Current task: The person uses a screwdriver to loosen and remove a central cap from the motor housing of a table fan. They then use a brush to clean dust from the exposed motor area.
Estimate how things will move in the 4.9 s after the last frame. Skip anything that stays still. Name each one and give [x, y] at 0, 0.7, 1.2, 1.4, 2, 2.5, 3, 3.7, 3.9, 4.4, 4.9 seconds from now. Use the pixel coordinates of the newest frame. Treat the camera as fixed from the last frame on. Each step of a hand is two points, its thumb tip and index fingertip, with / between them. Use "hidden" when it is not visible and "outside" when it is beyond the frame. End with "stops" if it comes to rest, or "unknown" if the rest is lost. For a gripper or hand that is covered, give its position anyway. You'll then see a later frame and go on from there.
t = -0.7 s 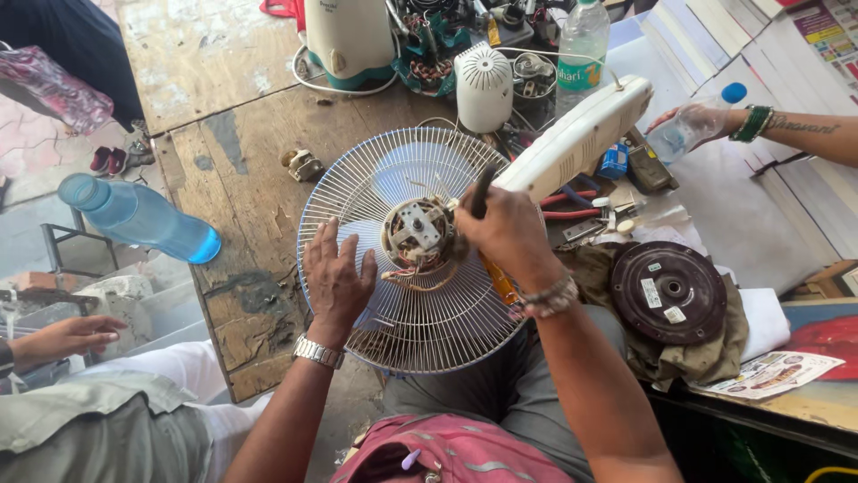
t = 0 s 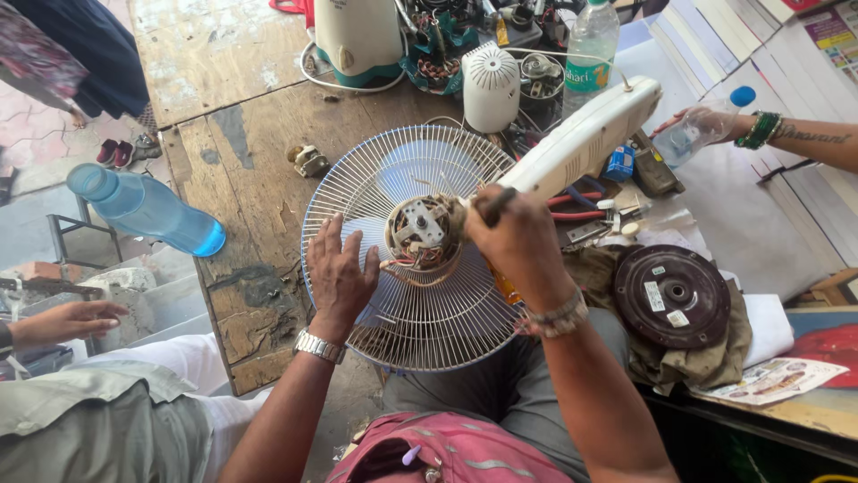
dusting paintbrush with dark handle: [488, 211] [459, 172] [476, 171] [453, 171] [447, 166] [467, 150] [499, 152] [480, 173] [477, 179] [457, 169] [474, 234]
right hand: [470, 204]/[473, 198] [443, 173]/[445, 161] [447, 168]/[448, 159] [439, 173]/[437, 159] [426, 169]/[423, 152] [440, 141]/[441, 139] [473, 156]/[480, 154] [460, 174]/[463, 167] [464, 176]/[468, 168] [443, 170]/[442, 156] [461, 242]/[459, 226]

